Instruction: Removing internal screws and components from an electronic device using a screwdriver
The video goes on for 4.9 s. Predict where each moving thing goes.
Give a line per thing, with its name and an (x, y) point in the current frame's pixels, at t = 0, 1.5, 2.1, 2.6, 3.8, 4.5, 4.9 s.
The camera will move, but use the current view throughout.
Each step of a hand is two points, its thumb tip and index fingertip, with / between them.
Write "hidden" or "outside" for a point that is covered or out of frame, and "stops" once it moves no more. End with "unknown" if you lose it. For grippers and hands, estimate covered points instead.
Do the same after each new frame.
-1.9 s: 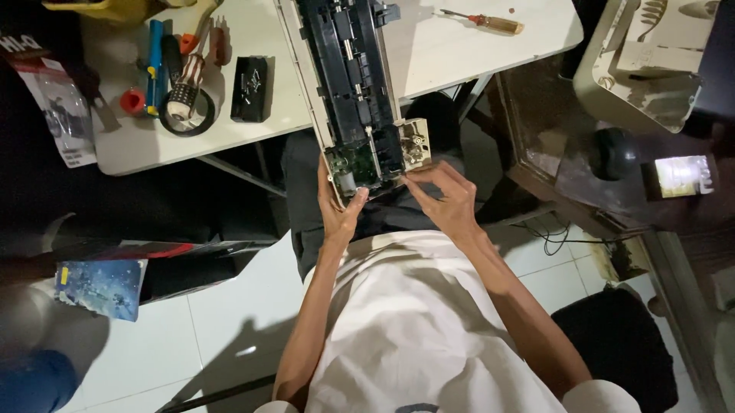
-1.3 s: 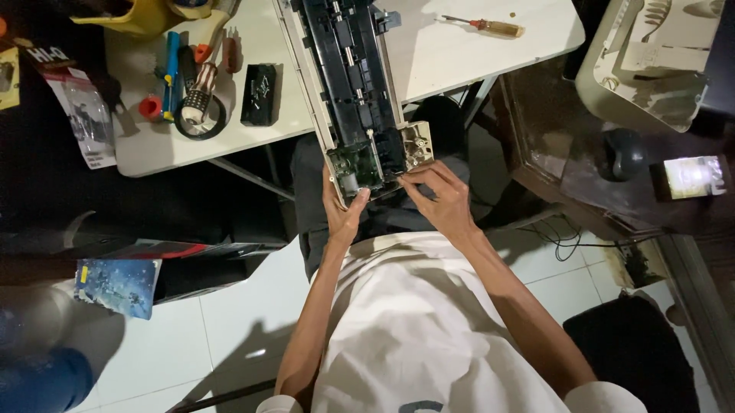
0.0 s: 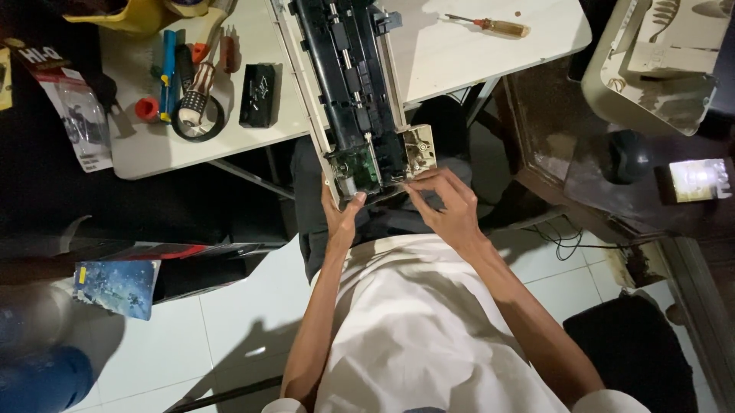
small L-shaped hex key: (401, 181) (385, 192) (383, 194) (383, 194) (389, 187) stops
left hand: (366, 193)/(325, 174) (366, 208)/(351, 189) (362, 206)/(337, 179) (364, 194)/(341, 171) (373, 198)/(333, 163) (376, 196)/(332, 161) (367, 195)/(332, 161)
right hand: (406, 180)/(413, 185) (390, 194)/(389, 197) (390, 196)/(387, 200) (392, 194)/(386, 197) (395, 188)/(391, 188) (403, 185)/(399, 185) (401, 185)/(396, 185)

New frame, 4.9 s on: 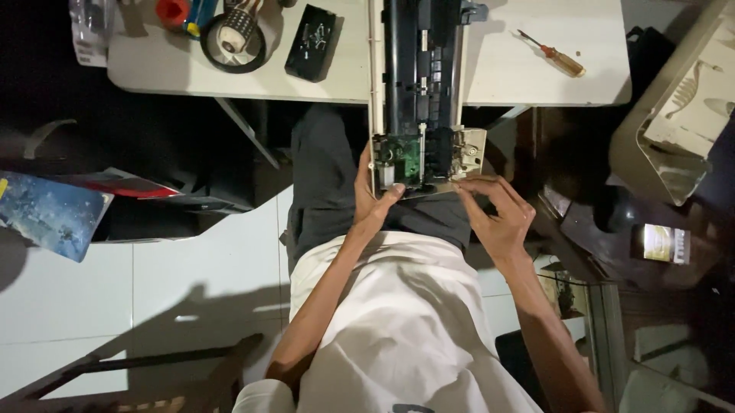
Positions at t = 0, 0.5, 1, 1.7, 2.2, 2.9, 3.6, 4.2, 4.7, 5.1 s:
small L-shaped hex key: (450, 182) (448, 188) (432, 188) (432, 183) (434, 181) (433, 183) (428, 180) (439, 183) stops
left hand: (407, 182)/(374, 136) (384, 197)/(368, 170) (386, 194)/(373, 168) (390, 180)/(372, 150) (410, 184)/(375, 136) (394, 189)/(372, 151) (411, 181)/(373, 138) (406, 183)/(375, 135) (403, 186)/(376, 137) (397, 185)/(368, 143)
right hand: (459, 182)/(458, 181) (453, 187)/(450, 187) (441, 187)/(436, 190) (442, 184)/(433, 186) (443, 182)/(439, 180) (451, 182)/(434, 185) (438, 202)/(430, 187) (451, 189)/(437, 184) (450, 180)/(442, 187) (453, 184)/(439, 179)

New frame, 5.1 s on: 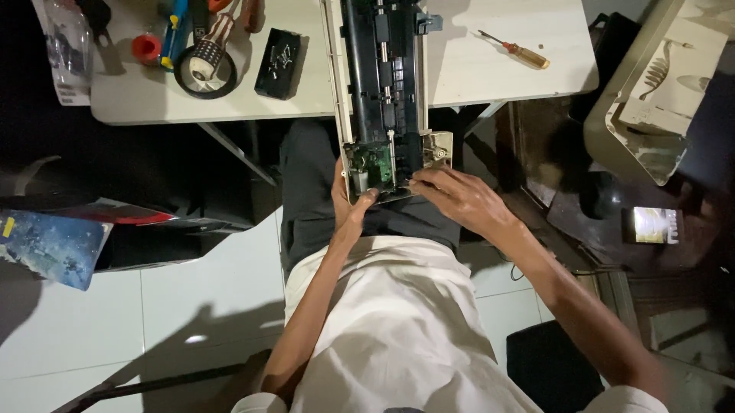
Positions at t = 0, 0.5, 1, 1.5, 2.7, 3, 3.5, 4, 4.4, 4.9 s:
opened beige device chassis with black roller mechanism: (384, 72) (378, 70) (379, 70) (379, 51) (390, 21) (381, 27) (380, 27) (384, 23) (386, 29) (387, 29)
small L-shaped hex key: (408, 182) (410, 182) (422, 179) (458, 80) (458, 62) stops
left hand: (377, 191)/(346, 152) (376, 194)/(349, 160) (375, 192)/(342, 161) (384, 174)/(344, 153) (389, 128)/(330, 95) (394, 145)/(362, 83) (395, 153)/(379, 130) (388, 137)/(379, 135) (369, 107)/(380, 92) (399, 140)/(393, 126)
right hand: (425, 184)/(410, 181) (422, 183)/(417, 187) (436, 174)/(427, 175) (466, 86)/(473, 82) (417, 122)/(431, 120) (412, 115)/(425, 112) (415, 104)/(422, 112) (412, 104)/(426, 125) (423, 98)/(436, 131) (412, 105)/(430, 128)

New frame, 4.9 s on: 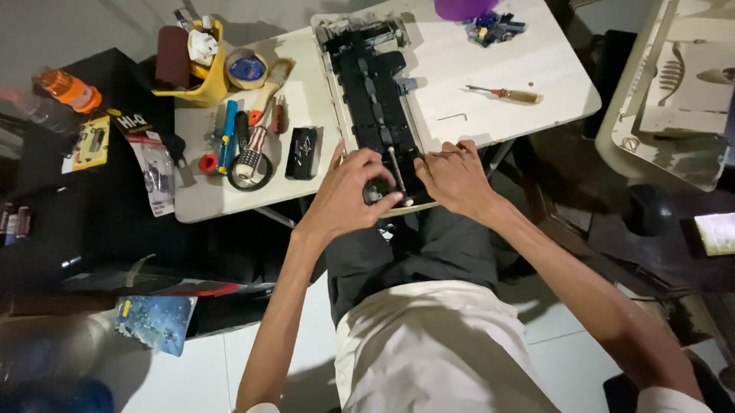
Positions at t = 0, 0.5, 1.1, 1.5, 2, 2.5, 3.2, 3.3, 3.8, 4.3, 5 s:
left hand: (397, 198)/(391, 188) (397, 195)/(388, 203) (393, 194)/(384, 204) (393, 194)/(382, 202) (391, 196)/(383, 199) (352, 126)/(310, 98) (350, 127)/(338, 128) (350, 124)/(335, 131) (349, 118)/(332, 123) (353, 123)/(339, 125) (356, 139)/(339, 137)
right hand: (412, 163)/(433, 179) (409, 160)/(432, 179) (410, 159)/(433, 177) (412, 156)/(427, 179) (410, 141)/(424, 147) (403, 117)/(411, 132) (400, 113)/(408, 124) (402, 114)/(405, 127) (403, 113)/(406, 136) (399, 110)/(406, 137) (404, 161)/(422, 158)

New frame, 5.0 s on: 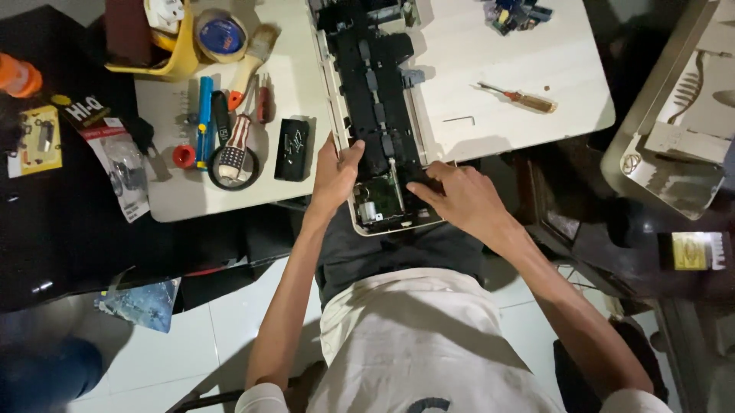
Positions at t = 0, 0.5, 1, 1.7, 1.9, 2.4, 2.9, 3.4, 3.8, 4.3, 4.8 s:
opened beige device chassis with black roller mechanism: (378, 110) (384, 104) (384, 89) (387, 100) (387, 100) (426, 157) (481, 130) (473, 111) (479, 103) stops
small L-shaped hex key: (459, 118) (459, 118) (459, 118) (490, 155) (488, 162) (506, 168) (527, 174) (551, 181) (516, 191) (386, 139) (284, 97)
screwdriver with amber handle: (519, 98) (519, 98) (494, 118) hidden hidden hidden hidden hidden hidden hidden hidden
left hand: (357, 142)/(335, 131) (350, 143)/(337, 121) (350, 129)/(336, 108) (355, 136)/(341, 111) (348, 145)/(348, 116) (366, 190)/(376, 146) (419, 120)/(431, 96) (418, 87)/(433, 83) (429, 65)/(442, 53) (233, 369)/(333, 343) unknown
right hand: (412, 187)/(429, 176) (509, 107)/(509, 90) (481, 121)/(478, 109) (515, 162)/(495, 154) (514, 164)/(495, 158) (576, 158)/(578, 149) (608, 184)/(611, 182) (560, 189)/(557, 183) (522, 202)/(521, 195) (404, 96)/(403, 89) (291, 98)/(296, 100)

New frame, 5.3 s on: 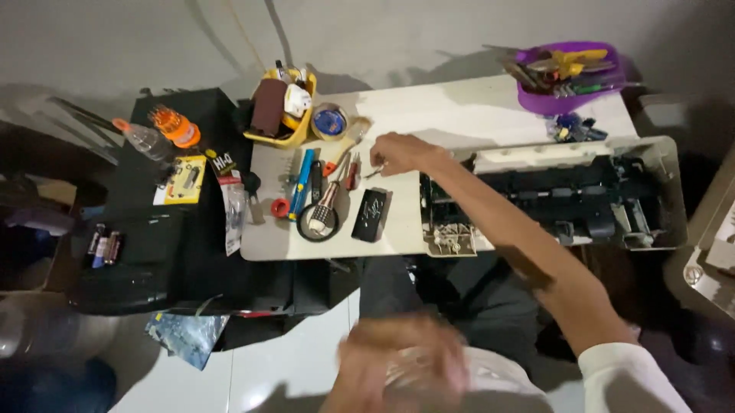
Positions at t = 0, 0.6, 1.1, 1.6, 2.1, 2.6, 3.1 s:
screwdriver with amber handle: (377, 171) (404, 164) stops
left hand: (431, 356)/(437, 341) (438, 246)/(433, 227) (439, 234)/(423, 203) (434, 238)/(423, 196) (434, 240)/(425, 196) (435, 238)/(424, 196) (435, 239)/(424, 184)
right hand: (381, 176)/(374, 167) (480, 209)/(477, 199) (470, 227)/(475, 195) (456, 227)/(460, 200) (446, 223)/(459, 199) (442, 228)/(452, 198) (448, 230)/(448, 194)

